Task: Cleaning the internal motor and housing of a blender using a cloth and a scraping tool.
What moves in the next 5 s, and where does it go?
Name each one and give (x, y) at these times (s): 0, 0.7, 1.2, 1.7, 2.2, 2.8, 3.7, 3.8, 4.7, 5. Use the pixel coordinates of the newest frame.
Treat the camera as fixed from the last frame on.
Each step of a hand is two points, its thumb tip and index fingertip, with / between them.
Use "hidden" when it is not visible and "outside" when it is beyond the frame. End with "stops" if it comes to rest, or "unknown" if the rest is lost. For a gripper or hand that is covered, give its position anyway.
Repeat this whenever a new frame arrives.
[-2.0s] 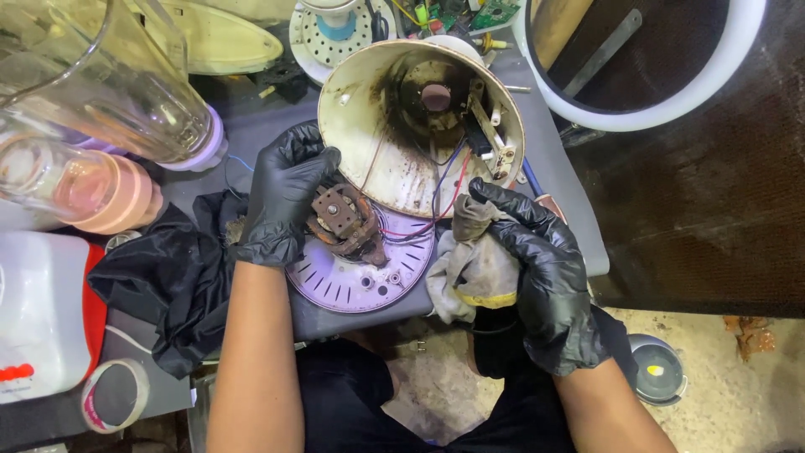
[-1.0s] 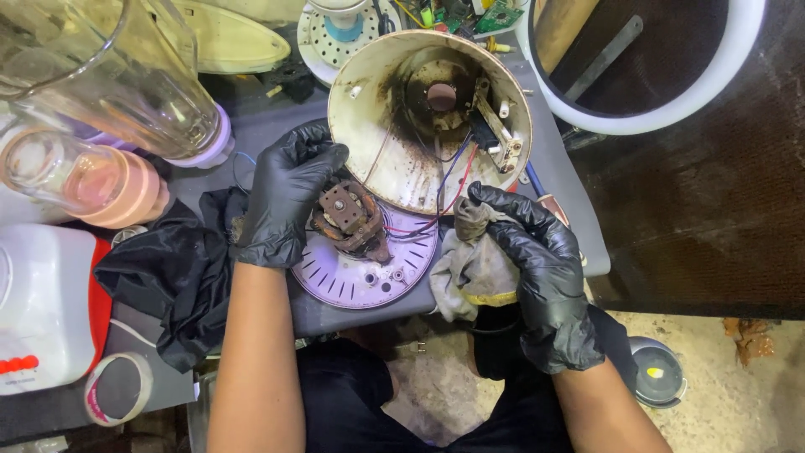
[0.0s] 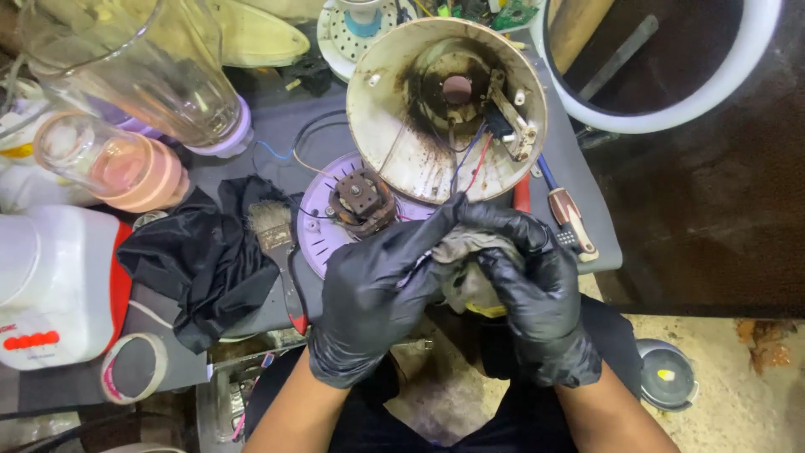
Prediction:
grey rag with yellow and blue trim: (468, 267) (448, 282) (440, 282) (444, 277) (415, 282) (423, 289) (451, 288) (452, 290) (434, 291) (476, 279)
left hand: (432, 256)/(442, 210) (419, 255)/(407, 209) (419, 252)/(406, 200) (381, 279)/(400, 211) (390, 257)/(396, 220) (421, 252)/(420, 245) (389, 261)/(389, 252) (414, 284)/(399, 261) (423, 279)/(420, 255) (390, 271)/(405, 256)
right hand: (485, 244)/(476, 216) (461, 261)/(469, 223) (443, 261)/(455, 204) (486, 234)/(483, 238) (443, 283)/(452, 234) (479, 274)/(462, 227) (455, 227)/(458, 230) (462, 229)/(460, 240) (437, 312)/(448, 245) (475, 281)/(457, 233)

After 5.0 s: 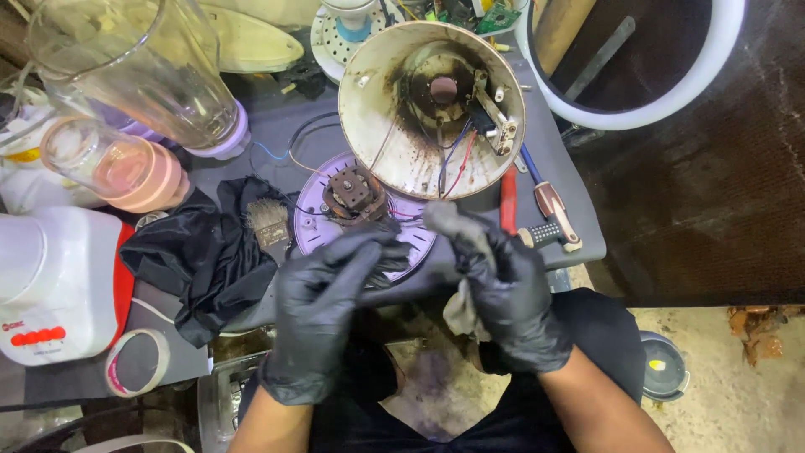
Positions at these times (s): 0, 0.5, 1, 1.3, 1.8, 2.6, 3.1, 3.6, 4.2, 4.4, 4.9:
grey rag with yellow and blue trim: (463, 262) (467, 241) (504, 212) (516, 214) (509, 226) (496, 224) (501, 235) (502, 240) (504, 227) (503, 227) (503, 238)
left hand: (380, 253)/(394, 239) (329, 148)/(314, 137) (382, 126)/(364, 108) (371, 148)/(371, 146) (372, 143)/(370, 139) (368, 141)/(368, 141) (370, 138)/(368, 137) (372, 131)/(369, 129) (371, 138)/(367, 135) (367, 142)/(364, 140) (365, 144)/(363, 142)
right hand: (462, 265)/(443, 218) (441, 205)/(450, 188) (423, 163)/(424, 160) (420, 176)/(433, 150) (423, 183)/(437, 193) (400, 194)/(404, 196) (399, 199)/(412, 207) (409, 208)/(413, 205) (415, 204)/(420, 197) (406, 196)/(417, 194) (416, 227)/(428, 217)

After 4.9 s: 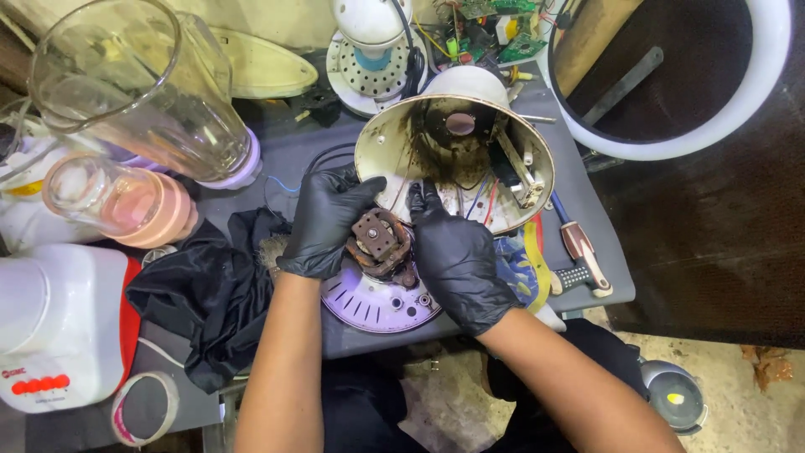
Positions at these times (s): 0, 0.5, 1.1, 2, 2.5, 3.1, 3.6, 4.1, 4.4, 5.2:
left hand: (385, 183)/(382, 179) (384, 184)/(381, 181) (391, 183)/(385, 179) (389, 179)/(384, 173) (390, 178)/(384, 175) (391, 179)/(383, 173) (385, 182)/(379, 177) (391, 179)/(386, 173) (399, 173)/(392, 169) (396, 179)/(390, 179)
right hand: (429, 254)/(441, 244) (415, 238)/(431, 236) (409, 234)/(424, 236) (415, 236)/(432, 239) (417, 230)/(432, 234) (416, 228)/(430, 235) (412, 228)/(425, 235) (413, 222)/(425, 231) (413, 219)/(422, 232) (408, 223)/(422, 225)

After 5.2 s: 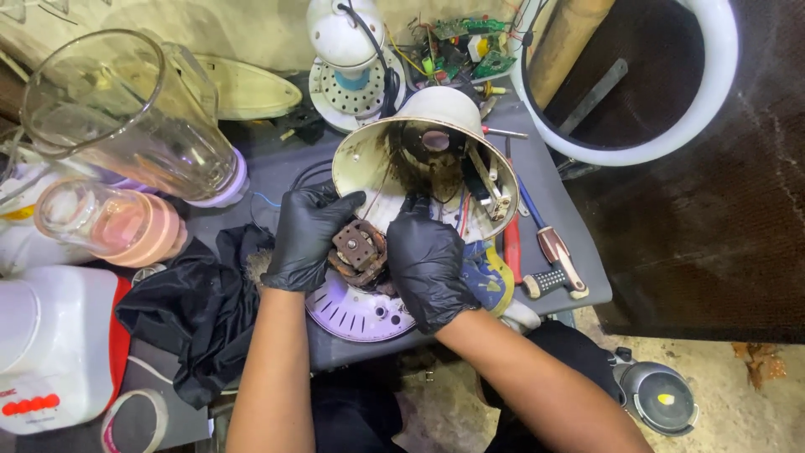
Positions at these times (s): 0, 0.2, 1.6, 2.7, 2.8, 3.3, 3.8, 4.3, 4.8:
right hand: (392, 232)/(406, 233) (403, 223)/(404, 208) (385, 208)/(395, 216) (399, 213)/(404, 215) (397, 212)/(404, 216) (394, 224)/(412, 235) (408, 226)/(415, 218) (401, 195)/(410, 202) (402, 191)/(407, 207)

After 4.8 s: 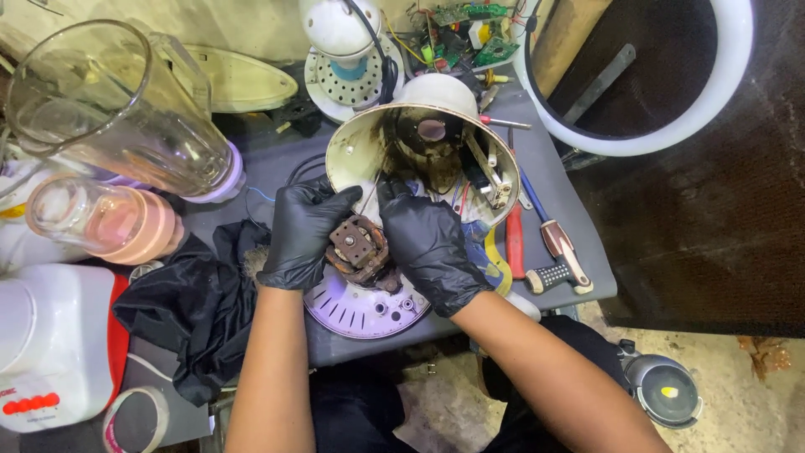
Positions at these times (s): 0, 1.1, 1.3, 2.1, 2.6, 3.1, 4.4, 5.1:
right hand: (401, 185)/(406, 202) (388, 198)/(402, 215) (388, 204)/(401, 222) (382, 207)/(397, 225) (388, 216)/(398, 210) (389, 211)/(402, 213) (371, 207)/(385, 199) (399, 220)/(399, 204)

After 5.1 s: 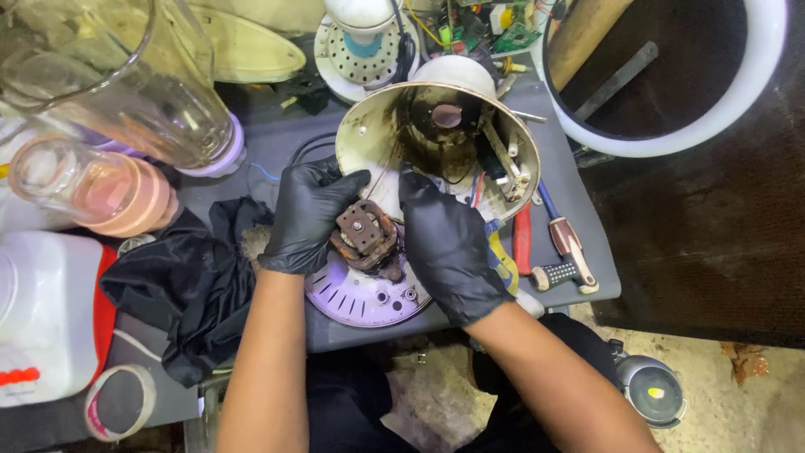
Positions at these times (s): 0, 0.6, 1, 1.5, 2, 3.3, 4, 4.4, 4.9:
grey rag with yellow and blue trim: (499, 258) (488, 256) (478, 260) (465, 334) (493, 278) (495, 284) (496, 295) (500, 301) (496, 293)
left hand: (373, 174)/(366, 170) (383, 163)/(375, 155) (375, 170)/(371, 162) (376, 171)/(370, 168) (378, 164)/(372, 161) (371, 170)/(370, 171) (377, 163)/(372, 158) (382, 161)/(375, 158) (375, 165)/(368, 166)
right hand: (407, 209)/(407, 192) (475, 172)/(483, 151) (443, 190)/(444, 167) (423, 214)/(407, 173) (411, 240)/(413, 223) (502, 250)/(502, 262) (466, 244)/(470, 236) (472, 222)/(495, 239) (481, 195)/(498, 226)

